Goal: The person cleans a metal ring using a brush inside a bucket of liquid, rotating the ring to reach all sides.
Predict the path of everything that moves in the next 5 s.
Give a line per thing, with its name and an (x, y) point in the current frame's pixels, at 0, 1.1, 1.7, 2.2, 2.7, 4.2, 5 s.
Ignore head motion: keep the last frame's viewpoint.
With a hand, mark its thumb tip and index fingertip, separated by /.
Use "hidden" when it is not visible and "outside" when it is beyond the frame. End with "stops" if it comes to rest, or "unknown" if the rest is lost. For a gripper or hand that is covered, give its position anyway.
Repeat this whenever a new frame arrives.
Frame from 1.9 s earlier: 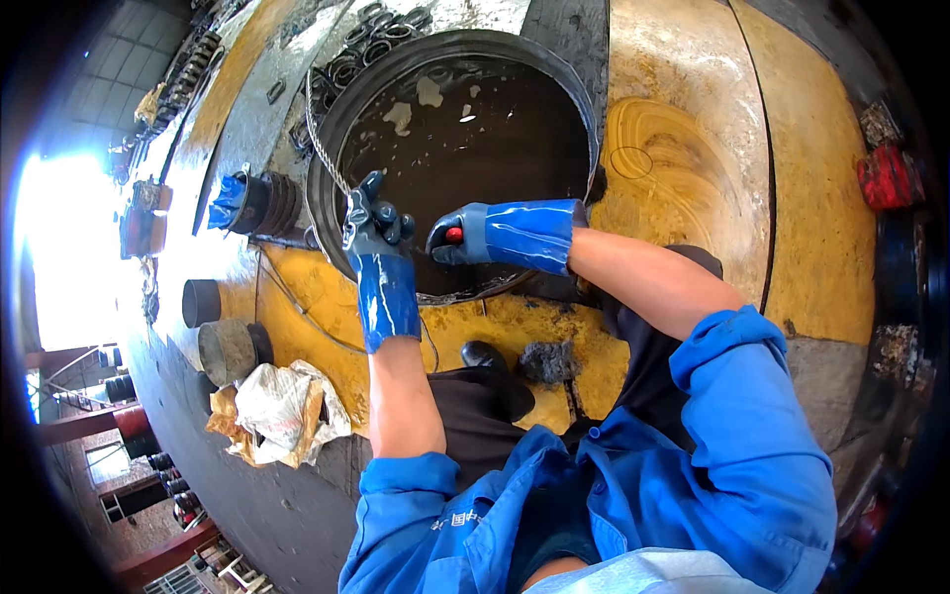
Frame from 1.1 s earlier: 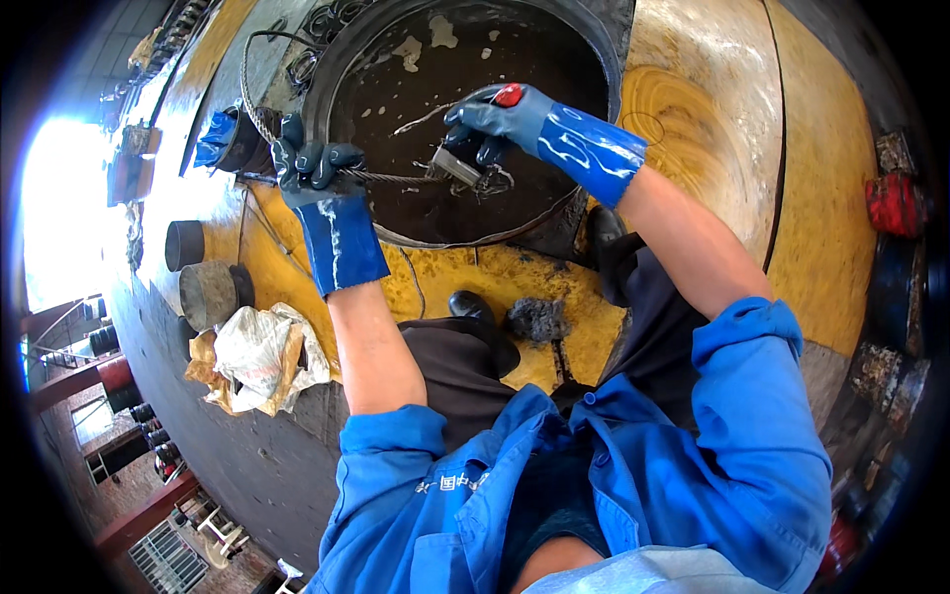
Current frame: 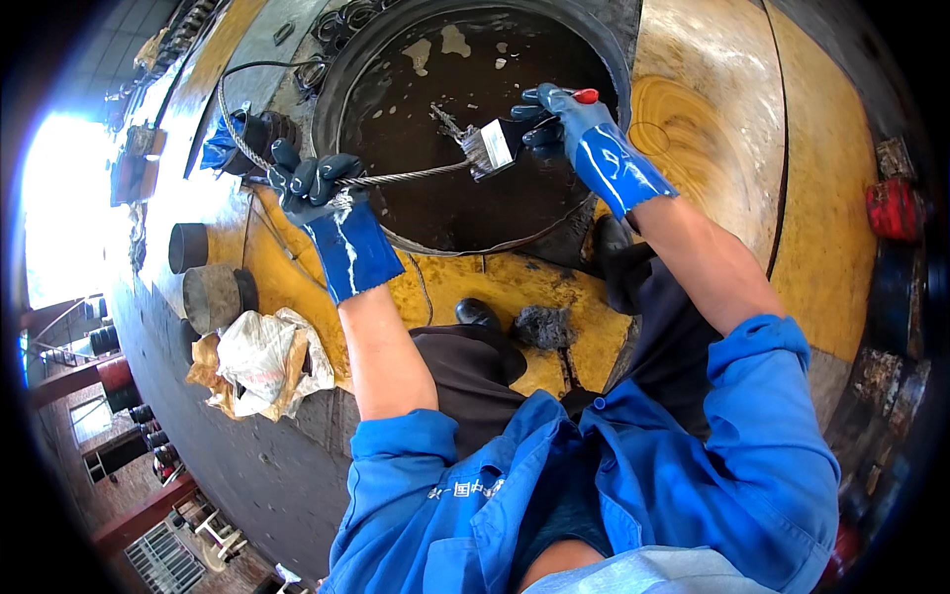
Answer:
red-handled paintbrush: (515, 135) (502, 139) (497, 168) (437, 207) (439, 198) (430, 158) (457, 113)
looped steel wire rope: (356, 183) (363, 190) (332, 203) (325, 216) (328, 236) (390, 152) (386, 153)
left hand: (278, 164)/(281, 149) (281, 160)/(289, 152) (247, 190)/(240, 194) (239, 204)/(225, 214) (238, 220)/(236, 216) (353, 186)/(356, 176) (350, 182)/(350, 172)
right hand: (541, 90)/(526, 98) (508, 123)/(495, 117) (496, 128)/(489, 147) (448, 139)/(439, 160) (445, 136)/(443, 153) (453, 110)/(445, 124) (483, 75)/(471, 79)

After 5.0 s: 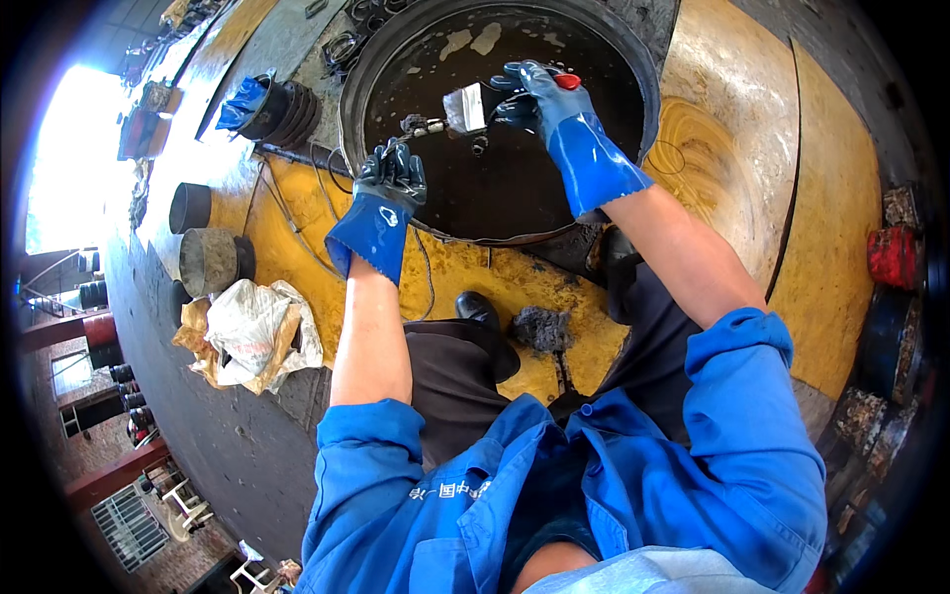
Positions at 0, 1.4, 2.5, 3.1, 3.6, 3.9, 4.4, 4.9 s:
red-handled paintbrush: (491, 102) (532, 116) (532, 125) (537, 138) (561, 128) (504, 112) (523, 135) (505, 169)
looped steel wire rope: (411, 134) hidden (390, 144) (377, 150) (368, 152) (372, 145) (368, 151) (365, 149)
right hand: (524, 70)/(509, 72) (535, 90)/(528, 88) (529, 88)/(526, 96) (534, 105)/(532, 114) (549, 123)/(550, 127) (500, 90)/(497, 91) (515, 128)/(509, 123) (504, 175)/(503, 163)

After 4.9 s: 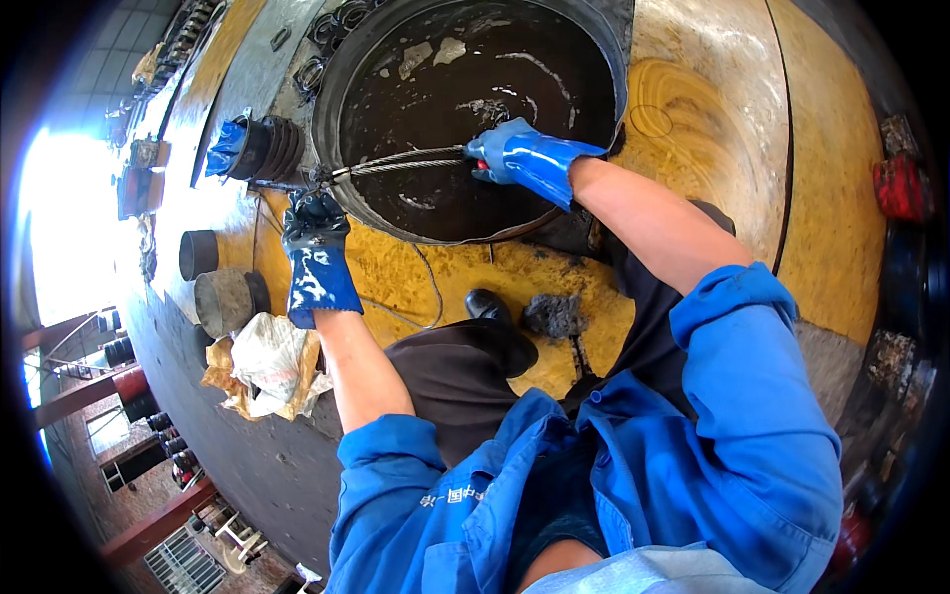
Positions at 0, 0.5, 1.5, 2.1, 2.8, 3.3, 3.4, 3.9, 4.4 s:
red-handled paintbrush: (482, 165) (483, 145) (515, 132) (522, 130) (496, 96) (461, 146) (472, 147) (525, 125) (545, 74)
looped steel wire rope: (341, 174) (345, 171) (407, 172) (413, 174) (415, 175) (426, 187) (426, 190) (410, 185) (391, 164)
left hand: (297, 197)/(307, 182) (304, 198)/(316, 184) (403, 186)/(387, 172) (400, 182)/(397, 177) (404, 190)/(394, 187) (412, 200)/(400, 188) (415, 200)/(399, 191) (396, 199)/(394, 187) (379, 177)/(377, 168)
right hand: (482, 172)/(480, 159) (487, 145)/(486, 141) (513, 146)/(508, 140) (517, 148)/(515, 142) (490, 72)/(490, 74) (452, 111)/(455, 122) (459, 118)/(461, 127) (524, 120)/(523, 117) (539, 50)/(541, 51)

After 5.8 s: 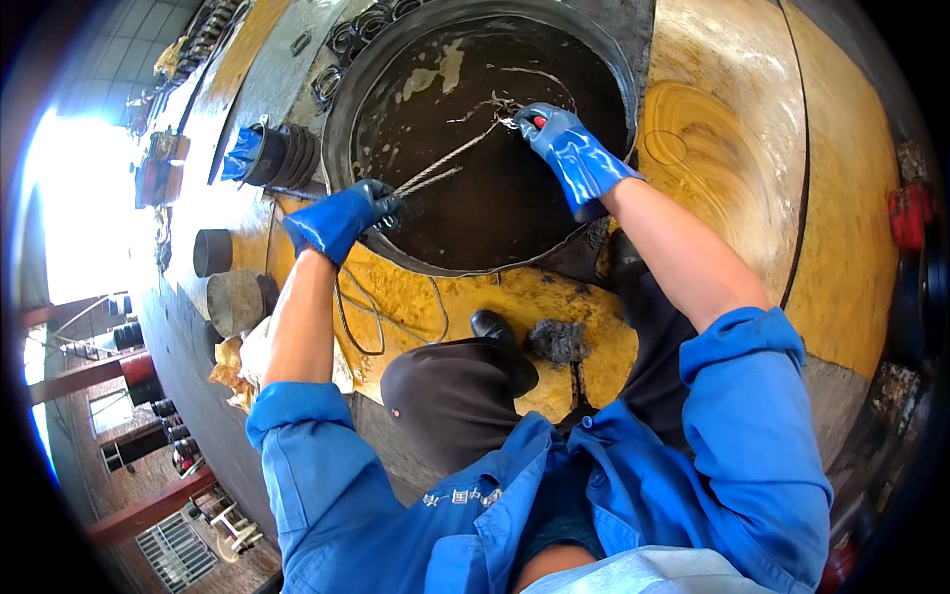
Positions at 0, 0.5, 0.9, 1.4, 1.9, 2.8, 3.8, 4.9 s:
red-handled paintbrush: (528, 122) (479, 167) (476, 165) (520, 145) (457, 182) (532, 143) (539, 119) (621, 75)
looped steel wire rope: (411, 184) (408, 195) (423, 187) (395, 216) (414, 226) (386, 228) (365, 223) (393, 215)
left hand: (401, 203)/(399, 208) (391, 218)/(389, 211) (425, 205)/(418, 199) (384, 231)/(381, 225) (387, 242)/(392, 233) (355, 252)/(363, 239) (342, 262)/(344, 250) (370, 248)/(369, 243)
right hand: (521, 122)/(518, 116) (467, 167)/(463, 160) (465, 170)/(456, 166) (520, 141)/(514, 146) (455, 151)/(451, 159) (533, 107)/(527, 117) (532, 97)/(530, 95) (641, 49)/(628, 47)

